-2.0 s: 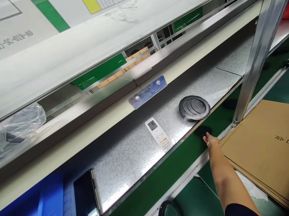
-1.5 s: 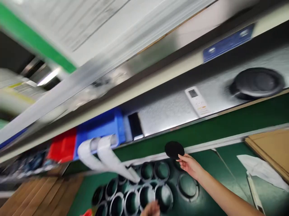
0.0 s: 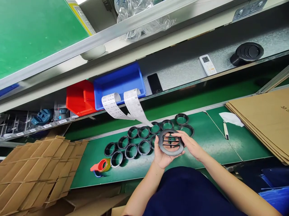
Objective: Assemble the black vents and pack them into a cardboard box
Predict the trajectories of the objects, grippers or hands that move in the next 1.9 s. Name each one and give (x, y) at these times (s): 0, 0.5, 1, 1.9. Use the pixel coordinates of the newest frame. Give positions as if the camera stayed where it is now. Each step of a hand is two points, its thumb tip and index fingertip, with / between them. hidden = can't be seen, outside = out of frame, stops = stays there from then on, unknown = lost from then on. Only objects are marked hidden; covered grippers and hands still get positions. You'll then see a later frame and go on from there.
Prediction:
round black louvered vent: (171, 142) (174, 140) (177, 140) (187, 138)
left hand: (157, 136)/(172, 134) (160, 135)/(174, 134) (169, 139)/(175, 140) (160, 162)/(162, 161)
right hand: (182, 136)/(172, 136) (183, 139)/(173, 134) (176, 149)/(176, 130) (182, 144)/(185, 131)

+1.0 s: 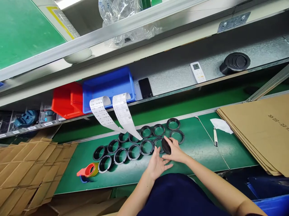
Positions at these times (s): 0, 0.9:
round black louvered vent: (166, 146) (177, 144)
left hand: (156, 147)/(164, 147) (147, 170)/(150, 168)
right hand: (164, 157)/(166, 137) (172, 150)/(176, 137)

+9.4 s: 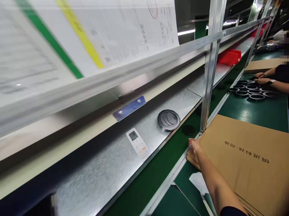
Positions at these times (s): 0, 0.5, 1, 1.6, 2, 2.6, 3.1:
round black louvered vent: (188, 130) (188, 132) outside hidden hidden hidden hidden

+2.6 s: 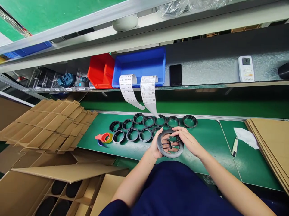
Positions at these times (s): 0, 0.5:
right hand: (180, 134)/(172, 137) (178, 142)/(169, 137)

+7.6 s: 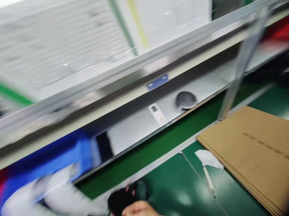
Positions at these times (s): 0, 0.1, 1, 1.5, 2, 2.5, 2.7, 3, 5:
round black louvered vent: (122, 202) (120, 209) outside outside outside outside outside outside outside
left hand: (141, 185)/(138, 178) (124, 203)/(131, 191) outside outside outside outside outside outside unknown

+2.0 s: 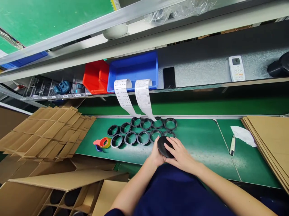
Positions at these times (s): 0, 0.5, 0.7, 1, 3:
round black louvered vent: (166, 147) (159, 150) (158, 147) (160, 144) (164, 157)
left hand: (160, 136)/(171, 142) (152, 140)/(165, 146) (149, 136)/(163, 142) (151, 131)/(168, 139) unknown
right hand: (167, 160)/(163, 143) (161, 153)/(158, 140) (163, 144)/(157, 141) (166, 140)/(159, 138) (163, 161)/(163, 142)

